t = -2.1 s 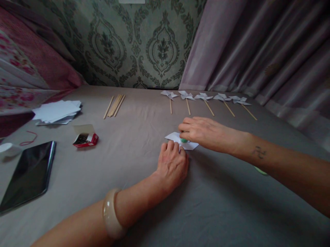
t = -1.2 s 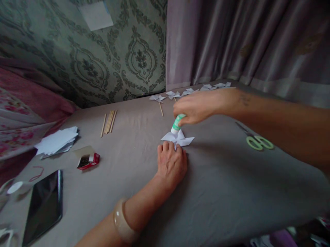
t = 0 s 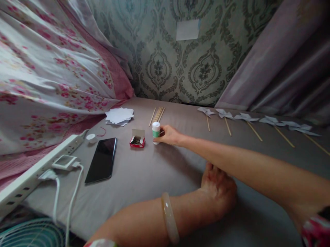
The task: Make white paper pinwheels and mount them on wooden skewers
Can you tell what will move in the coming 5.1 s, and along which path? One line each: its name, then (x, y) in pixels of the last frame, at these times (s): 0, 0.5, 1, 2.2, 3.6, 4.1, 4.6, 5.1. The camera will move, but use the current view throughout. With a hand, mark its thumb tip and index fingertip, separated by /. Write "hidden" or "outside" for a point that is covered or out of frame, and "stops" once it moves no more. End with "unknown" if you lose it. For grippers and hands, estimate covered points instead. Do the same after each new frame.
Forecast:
white paper pinwheel: (229, 162) (229, 160) (226, 158) (246, 170) (246, 165) (247, 165) (246, 166) (245, 170)
left hand: (232, 185)/(230, 182) (234, 175)/(224, 176) (232, 174)/(225, 173) (256, 174)/(241, 166) (249, 166)/(241, 167) (253, 169)/(247, 170) (251, 170)/(246, 171) (246, 171)/(244, 172)
right hand: (152, 143)/(153, 137) (249, 132)/(243, 137) (229, 157)/(229, 158) (250, 174)/(244, 158) (253, 165)/(254, 168) (251, 166)/(253, 170) (249, 168)/(252, 172) (257, 165)/(253, 154)

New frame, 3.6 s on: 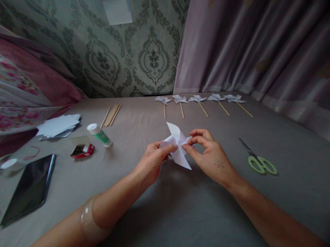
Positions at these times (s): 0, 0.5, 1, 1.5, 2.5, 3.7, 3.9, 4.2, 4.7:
right hand: (183, 144)/(185, 146) (183, 145)/(185, 148) (182, 147)/(184, 150) (184, 143)/(186, 134) (181, 150)/(182, 143) (185, 149)/(183, 148) (184, 147)/(183, 148) (184, 146)/(185, 149) (185, 147)/(186, 150)

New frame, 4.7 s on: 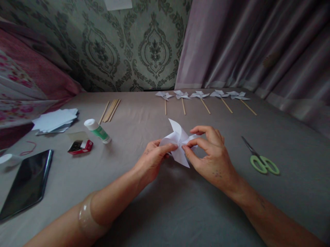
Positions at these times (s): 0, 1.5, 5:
white paper pinwheel: (179, 143) (179, 145) (155, 127)
left hand: (179, 146)/(179, 146) (180, 148)/(179, 148) (155, 128)/(152, 131)
right hand: (186, 145)/(188, 148) (185, 147)/(186, 151) (67, 151)/(72, 150)

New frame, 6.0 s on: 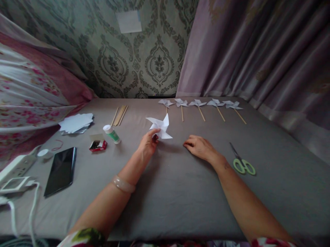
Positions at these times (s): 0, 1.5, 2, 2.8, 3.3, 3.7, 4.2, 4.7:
white paper pinwheel: (160, 128) (156, 129) stops
left hand: (160, 130)/(156, 130) (155, 131)/(152, 133) (155, 131)/(151, 134) (155, 131)/(151, 134) (155, 130)/(152, 132) (153, 128)/(149, 130) (152, 130)/(148, 133) (152, 130)/(149, 133)
right hand: (185, 145)/(182, 147) (180, 147)/(179, 150) (179, 145)/(179, 147) (179, 147)/(176, 146) (178, 147)/(175, 147) (187, 140)/(184, 139) (179, 145)/(177, 147) (180, 149)/(176, 149)

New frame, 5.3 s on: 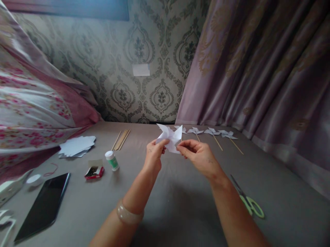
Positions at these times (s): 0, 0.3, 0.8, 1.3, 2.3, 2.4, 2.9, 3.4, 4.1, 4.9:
small metal thumbtack: (176, 145) (168, 140) (170, 139) (171, 141) (173, 142) (173, 142) (173, 142) (174, 142) (172, 140) (170, 141)
right hand: (177, 147)/(176, 148) (169, 138)/(169, 140) (170, 138)/(170, 140) (171, 140)/(171, 141) (172, 141)/(173, 142) (173, 141)/(173, 142) (173, 141)/(173, 142) (173, 140)/(173, 142) (172, 139)/(172, 142) (170, 140)/(170, 142)

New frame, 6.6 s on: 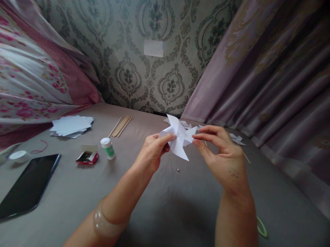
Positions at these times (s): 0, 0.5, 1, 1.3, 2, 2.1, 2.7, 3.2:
white paper pinwheel: (178, 137) (183, 139) (185, 140) (185, 140) (186, 141) (186, 141) (181, 140) (168, 132)
left hand: (177, 137)/(175, 137) (184, 139)/(182, 142) (185, 141)/(183, 143) (186, 142)/(184, 144) (186, 143)/(185, 145) (186, 143)/(185, 145) (181, 142)/(179, 143) (167, 135)/(165, 132)
right hand: (196, 139)/(194, 137) (186, 142)/(186, 142) (187, 143)/(188, 144) (187, 142)/(189, 145) (187, 142)/(189, 145) (187, 143)/(189, 145) (208, 132)/(206, 132) (184, 168)/(182, 170)

